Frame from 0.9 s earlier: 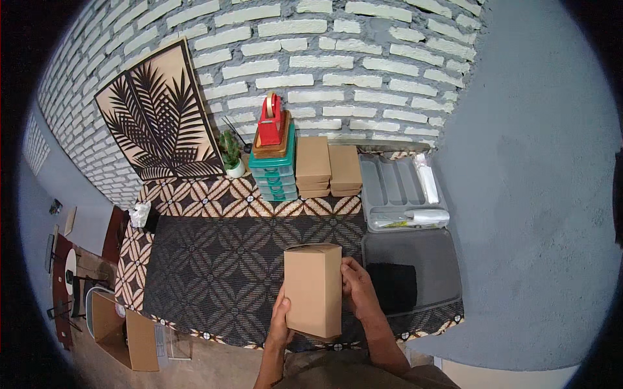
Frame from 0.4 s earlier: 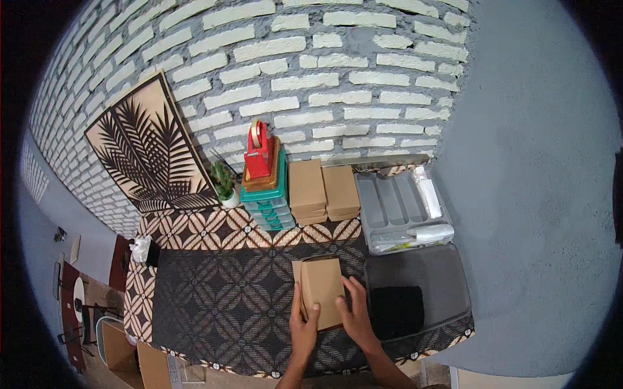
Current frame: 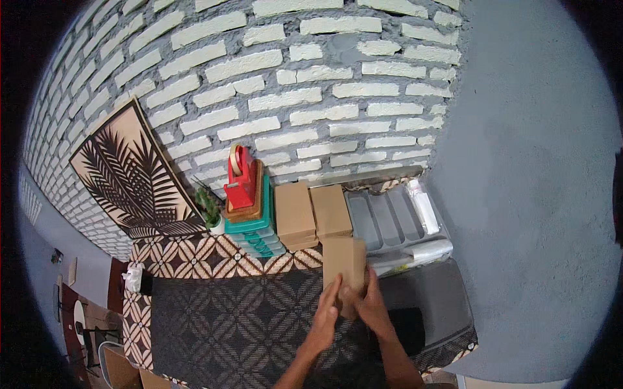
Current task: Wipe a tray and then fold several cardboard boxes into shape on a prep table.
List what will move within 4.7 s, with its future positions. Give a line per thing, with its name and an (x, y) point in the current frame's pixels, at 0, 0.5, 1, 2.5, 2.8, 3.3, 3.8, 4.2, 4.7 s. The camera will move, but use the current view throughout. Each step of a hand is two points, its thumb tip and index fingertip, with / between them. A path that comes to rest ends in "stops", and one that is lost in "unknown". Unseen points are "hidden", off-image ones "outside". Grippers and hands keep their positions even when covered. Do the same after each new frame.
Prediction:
brown folded cardboard box: (344, 270) (337, 208) (336, 208) (333, 206) (329, 201) stops
left hand: (332, 302)/(333, 278) (222, 245)/(226, 239) (243, 243)/(249, 244) (229, 237)/(236, 233) (247, 262)/(252, 262) (280, 239)/(295, 235) (282, 236)/(294, 233) (284, 247)/(293, 244) (291, 258)/(294, 250)
right hand: (348, 286)/(365, 262) (353, 203)/(355, 195) (351, 202)/(351, 199) (348, 203)/(351, 199) (342, 225)/(353, 199) (333, 239)/(330, 214) (335, 237)/(334, 214) (337, 239)/(334, 215) (325, 254)/(333, 226)

